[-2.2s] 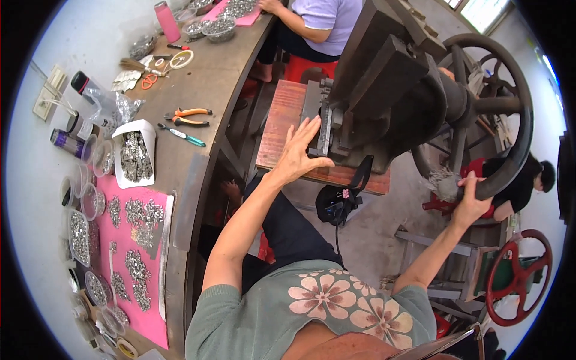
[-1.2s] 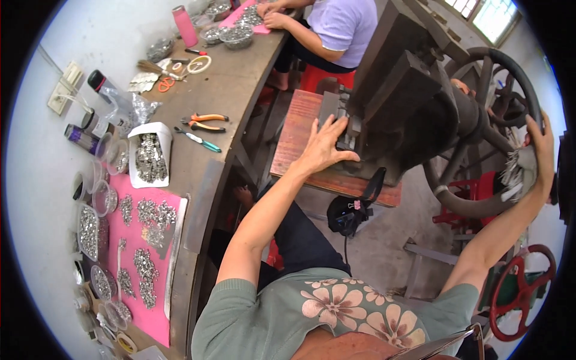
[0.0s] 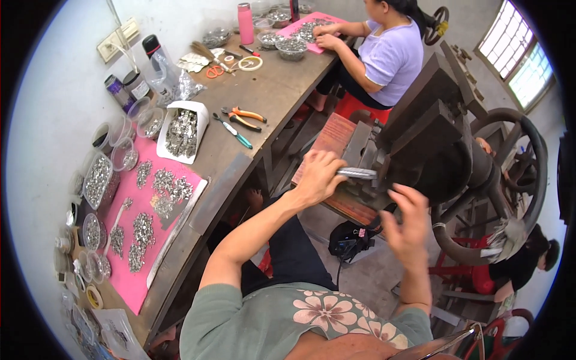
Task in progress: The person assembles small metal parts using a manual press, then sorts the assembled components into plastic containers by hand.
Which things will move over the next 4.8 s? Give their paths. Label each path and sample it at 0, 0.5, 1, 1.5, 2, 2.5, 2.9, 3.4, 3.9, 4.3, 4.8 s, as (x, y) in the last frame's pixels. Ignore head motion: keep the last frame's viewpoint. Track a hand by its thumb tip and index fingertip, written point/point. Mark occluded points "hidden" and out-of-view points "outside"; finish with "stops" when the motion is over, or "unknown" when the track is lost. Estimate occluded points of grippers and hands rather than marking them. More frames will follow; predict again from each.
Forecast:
hinged metal jig: (353, 173) (191, 242) (156, 247) (154, 253) (149, 272) (145, 270) (149, 264) (140, 271) stops
left hand: (341, 179)/(341, 166) (198, 250)/(189, 242) (178, 248)/(172, 240) (180, 251)/(170, 244) (177, 274)/(172, 269) (179, 255)/(158, 250) (179, 254)/(160, 249) (163, 205)/(161, 203) (157, 192)/(158, 191) (157, 191)/(155, 190) (178, 236)/(175, 235)
right hand: (385, 210)/(398, 187) (223, 225)/(209, 217) (198, 237)/(185, 219) (193, 234)/(181, 215) (192, 234)/(183, 218) (187, 229)/(179, 228) (184, 158)/(179, 156) (199, 193)/(194, 192) (196, 193)/(194, 191) (186, 225)/(183, 222) (186, 226)/(183, 224)

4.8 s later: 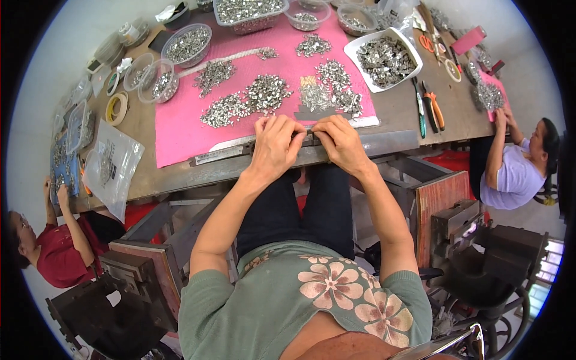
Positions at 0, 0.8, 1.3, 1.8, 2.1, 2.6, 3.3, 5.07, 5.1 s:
left hand: (300, 134)/(298, 130) (301, 84)/(302, 79) (313, 66)/(315, 64) (308, 71)/(307, 69) (288, 124)/(287, 122) (296, 138)/(294, 135) (271, 138)/(245, 113) (242, 124)/(240, 120) (242, 123)/(240, 120)
right hand: (317, 134)/(318, 130) (319, 75)/(319, 72) (323, 78)/(325, 75) (315, 133)/(314, 128) (307, 139)/(306, 134) (322, 132)/(320, 128) (326, 134)/(324, 128) (265, 124)/(268, 121) (267, 124)/(270, 121)

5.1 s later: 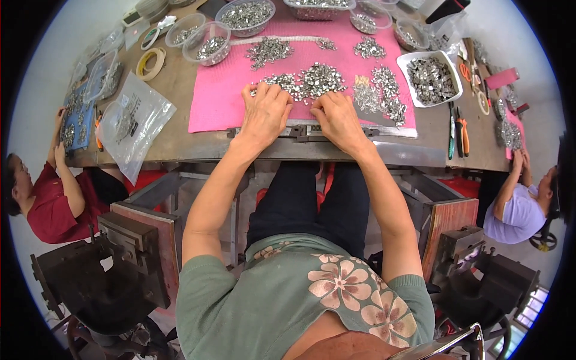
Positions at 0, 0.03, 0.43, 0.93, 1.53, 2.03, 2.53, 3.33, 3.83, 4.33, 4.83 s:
left hand: (289, 106)/(288, 101) (289, 105)/(288, 101) (305, 126)/(305, 122) (311, 132)/(311, 127) (311, 132)/(310, 127) (305, 129)/(309, 125) (378, 321)/(399, 303) (282, 109)/(282, 105) stops
right hand: (312, 111)/(316, 109) (314, 112)/(318, 110) (321, 130)/(325, 127) (322, 113)/(323, 110) (316, 109)/(320, 108) (324, 131)/(328, 128) (320, 114)/(320, 110) (311, 106)/(314, 103) (335, 130)/(338, 126) (332, 132)/(333, 128) (305, 103)/(308, 99)

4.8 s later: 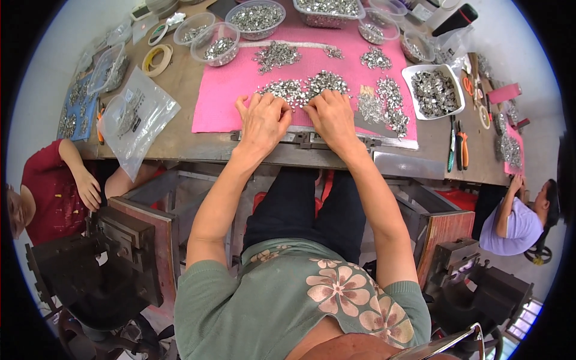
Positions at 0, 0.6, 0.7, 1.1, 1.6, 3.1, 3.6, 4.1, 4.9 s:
left hand: (287, 112)/(284, 110) (284, 113)/(284, 110) (284, 113)/(284, 110) (284, 112)/(284, 109) (286, 113)/(287, 110) (329, 141)/(332, 137) (326, 137)/(326, 127) (308, 138)/(303, 114) (293, 119)/(289, 115)
right hand: (308, 109)/(312, 106) (305, 108)/(306, 106) (304, 108)/(306, 106) (301, 108)/(303, 105) (310, 109)/(313, 105) (348, 141)/(349, 135) (344, 137)/(345, 131) (310, 113)/(302, 101) (303, 113)/(304, 108)

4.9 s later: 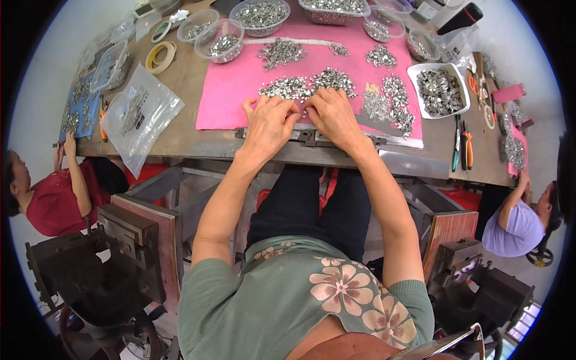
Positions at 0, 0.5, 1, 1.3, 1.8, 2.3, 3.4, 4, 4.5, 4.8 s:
hinged metal jig: (306, 137) (306, 137) (306, 137) (306, 137) (307, 137) (327, 139) (326, 134) stops
left hand: (298, 116)/(294, 112) (300, 114)/(296, 113) (340, 135)/(339, 132) (343, 138)/(344, 133) (347, 138)/(348, 132) (309, 148)/(300, 135) (339, 139)/(328, 108) (320, 116)/(319, 111) (323, 119)/(321, 116) (325, 119)/(322, 114)
right hand: (308, 110)/(310, 106) (317, 109)/(320, 106) (355, 139)/(357, 135) (360, 137)/(360, 133) (369, 136)/(370, 132) (359, 152)/(370, 140) (340, 111)/(339, 101) (345, 119)/(344, 114) (336, 120)/(337, 115) (334, 120)/(337, 115)

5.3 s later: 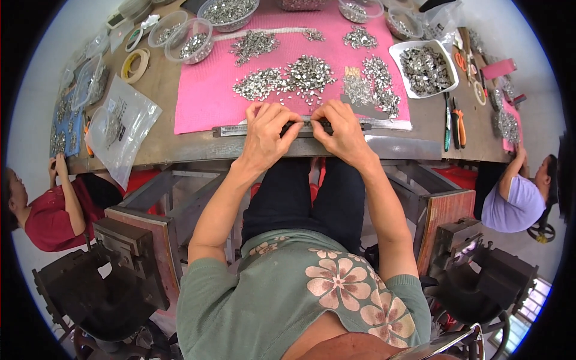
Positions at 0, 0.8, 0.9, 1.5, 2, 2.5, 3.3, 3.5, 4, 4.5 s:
left hand: (299, 125)/(296, 121) (302, 119)/(299, 111) (301, 115)/(299, 108) (307, 106)/(305, 102) (307, 120)/(304, 116) (303, 118)/(302, 115) (303, 108)/(300, 104) (305, 102)/(303, 99) unknown
right hand: (316, 123)/(318, 119) (317, 111)/(320, 105) (316, 110)/(319, 105) (317, 122)/(319, 118) (325, 105)/(327, 102) (324, 111)/(327, 108) (325, 116)/(326, 112) (325, 121)/(326, 118) (323, 106)/(325, 103) (334, 123)/(335, 118)

